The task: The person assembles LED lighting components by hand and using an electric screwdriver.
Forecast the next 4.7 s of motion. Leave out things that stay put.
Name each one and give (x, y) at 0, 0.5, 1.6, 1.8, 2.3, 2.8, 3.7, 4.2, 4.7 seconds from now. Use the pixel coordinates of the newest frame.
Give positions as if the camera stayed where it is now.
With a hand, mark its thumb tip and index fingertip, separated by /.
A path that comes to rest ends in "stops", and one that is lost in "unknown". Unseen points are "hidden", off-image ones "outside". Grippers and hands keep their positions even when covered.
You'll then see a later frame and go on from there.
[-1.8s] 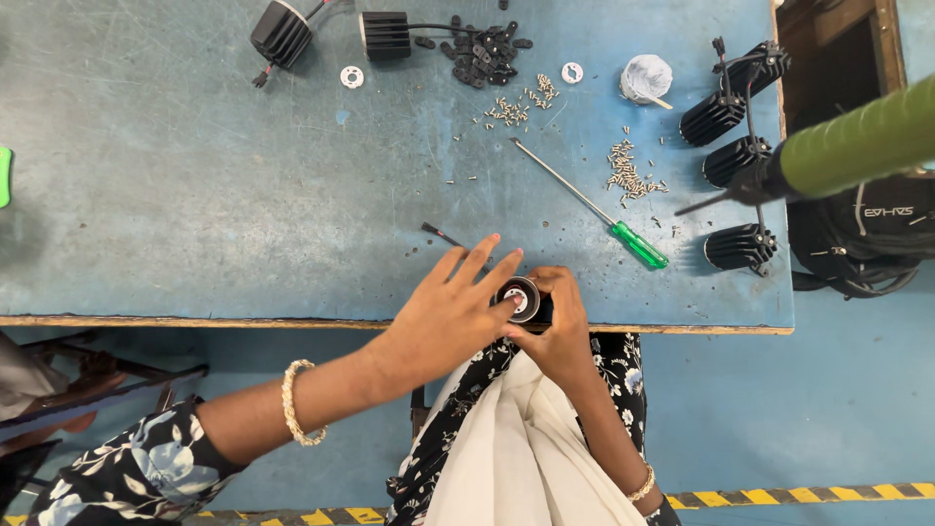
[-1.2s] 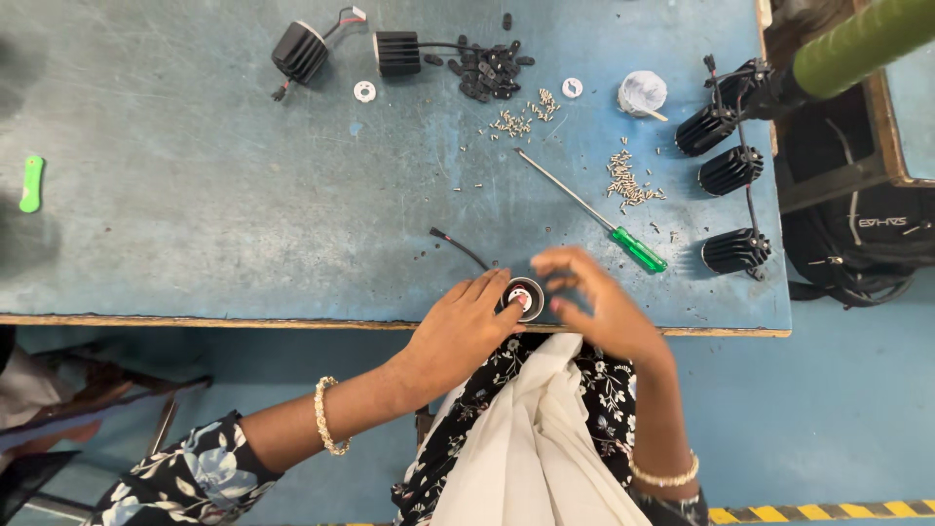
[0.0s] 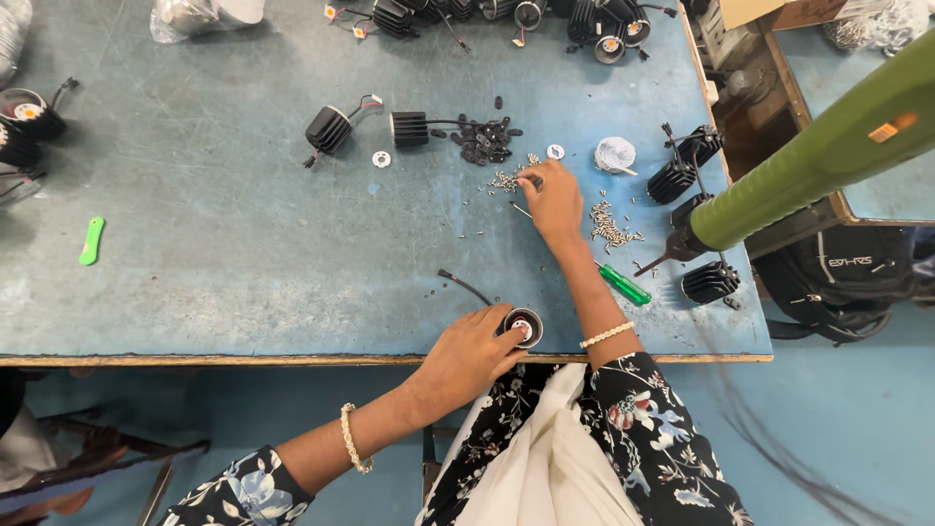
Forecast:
olive green electric screwdriver: (825, 153) (825, 153) (825, 153) (863, 77) (876, 119) (859, 132) (679, 238) (680, 244) (672, 262)
small silver screw: (517, 178) (538, 195) (643, 211) (642, 229) (638, 263) (637, 264) hidden hidden hidden
right hand: (520, 182)/(522, 176) (542, 200)/(540, 194) (644, 213)/(651, 215) (641, 233)/(652, 230) (640, 269)/(649, 263) (742, 259)/(792, 136) (671, 285)/(622, 237) (664, 294)/(615, 243) (641, 296)/(602, 246)

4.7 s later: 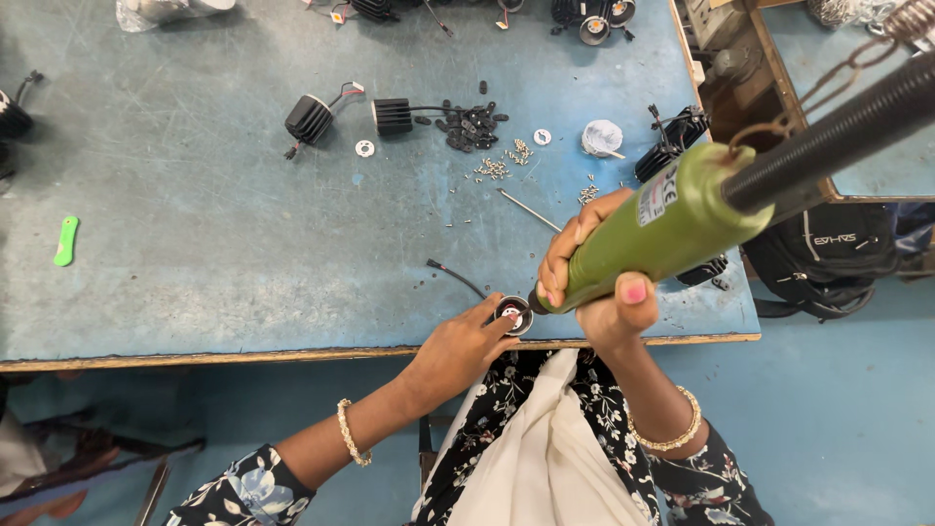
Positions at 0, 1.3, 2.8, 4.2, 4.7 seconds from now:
olive green electric screwdriver: (650, 231) (623, 205) (621, 206) (590, 202) (581, 201)
right hand: (632, 281)/(592, 232) (612, 259)/(566, 217) (613, 266)/(563, 221) (588, 255)/(541, 217) (577, 255)/(527, 240)

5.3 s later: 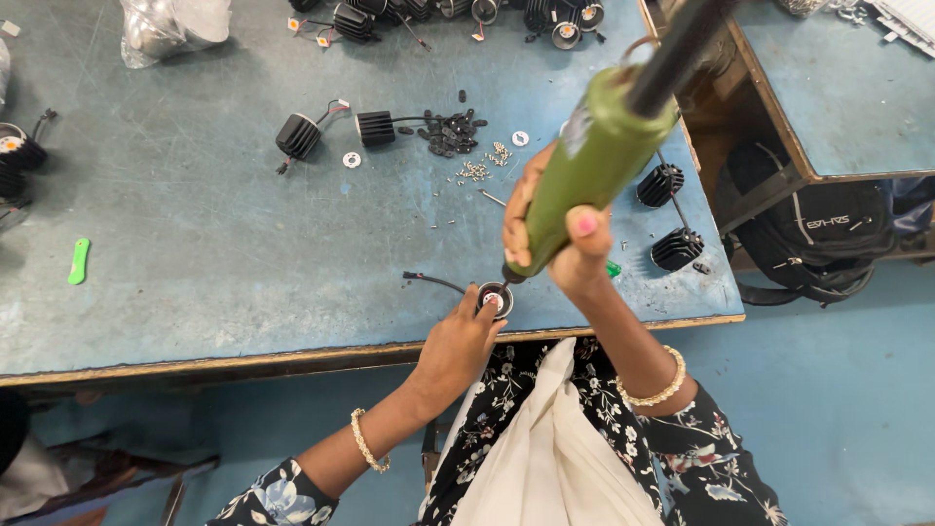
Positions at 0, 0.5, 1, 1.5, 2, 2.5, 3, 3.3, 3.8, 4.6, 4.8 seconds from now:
black cylindrical LED light housing: (494, 301) (494, 306) (497, 319) (494, 309) (506, 322) (512, 315) stops
olive green electric screwdriver: (587, 168) (642, 159) (641, 171) (684, 144) (646, 74) stops
left hand: (501, 325)/(491, 304) (512, 330)/(480, 270) (503, 332)/(501, 294) (505, 338)/(497, 280) (526, 350)/(495, 287) (504, 346)/(494, 317) (499, 344)/(529, 324) (500, 343)/(526, 325) (496, 337)/(517, 323) (502, 344)/(526, 324) (504, 344)/(515, 316)
right hand: (586, 219)/(536, 188) (647, 204)/(582, 182) (644, 226)/(583, 205) (745, 173)/(648, 158) (629, 257)/(664, 233) (510, 342)/(512, 295) stops

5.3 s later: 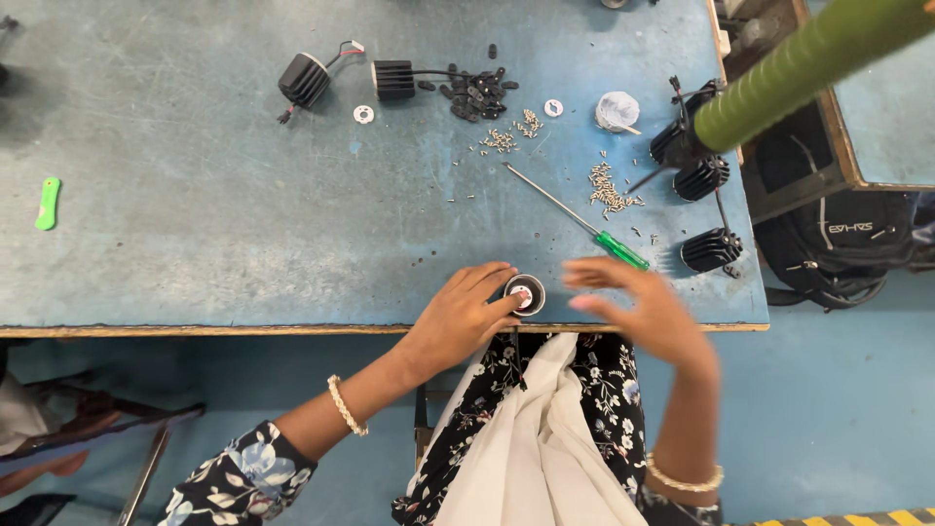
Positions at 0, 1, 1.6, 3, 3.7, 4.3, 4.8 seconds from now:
olive green electric screwdriver: (818, 61) (711, 195) (705, 195) (697, 195) (713, 220) (717, 218) (692, 234)
left hand: (516, 326)/(520, 296) (521, 324)/(517, 294) (522, 322)/(517, 291) (523, 321)/(518, 291) (528, 320)/(520, 272) (536, 327)/(514, 278) (533, 329)/(524, 287)
right hand: (577, 300)/(574, 265) (743, 267)/(635, 208) (729, 262)/(627, 211) (593, 211)/(626, 197) (582, 234)/(619, 218) (582, 243)/(617, 214) (736, 300)/(599, 234)

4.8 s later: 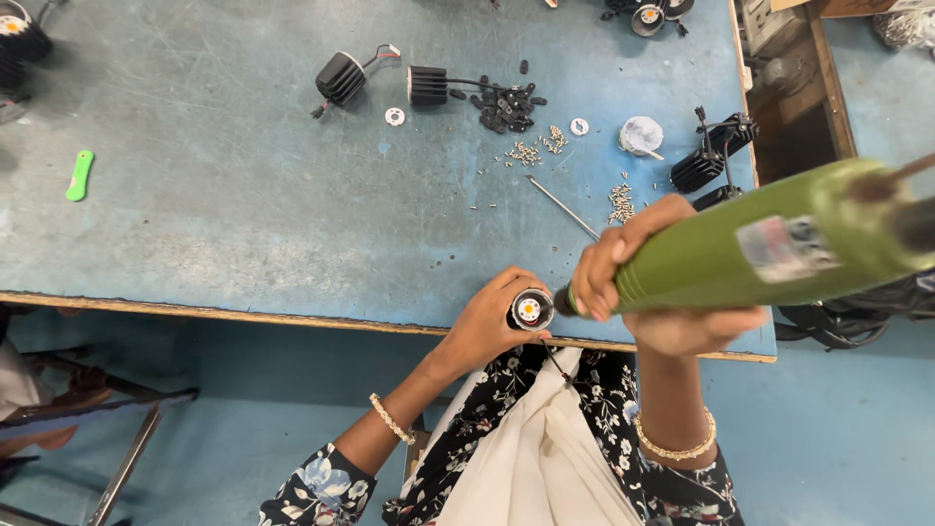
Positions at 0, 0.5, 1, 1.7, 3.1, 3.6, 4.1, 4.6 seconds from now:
olive green electric screwdriver: (745, 251) (832, 199) (864, 197) (896, 106) (748, 205) (735, 204) (714, 215) (724, 209)
right hand: (779, 318)/(640, 248) outside/(774, 210) outside/(824, 203) (797, 247)/(876, 150) (762, 277)/(669, 204) (746, 276)/(658, 207) (715, 271)/(641, 215) (741, 271)/(651, 212)

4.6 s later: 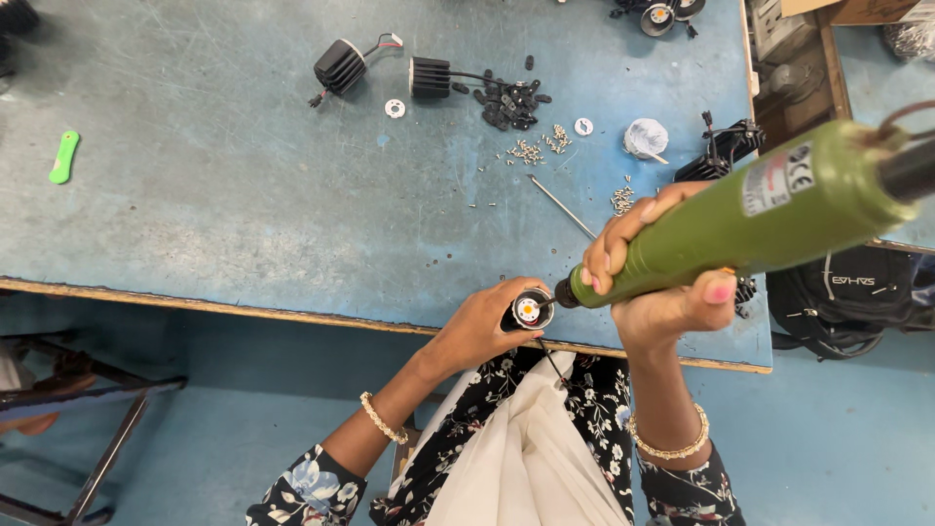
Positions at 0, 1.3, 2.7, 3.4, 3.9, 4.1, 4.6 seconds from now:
olive green electric screwdriver: (730, 222) (717, 241) (696, 217) (708, 213) (721, 220) (717, 220) (727, 214)
right hand: (746, 288)/(654, 221) (670, 285)/(646, 233) (679, 277)/(648, 213) (690, 281)/(644, 217) (725, 290)/(644, 227) (697, 273)/(640, 229) (707, 260)/(645, 223)

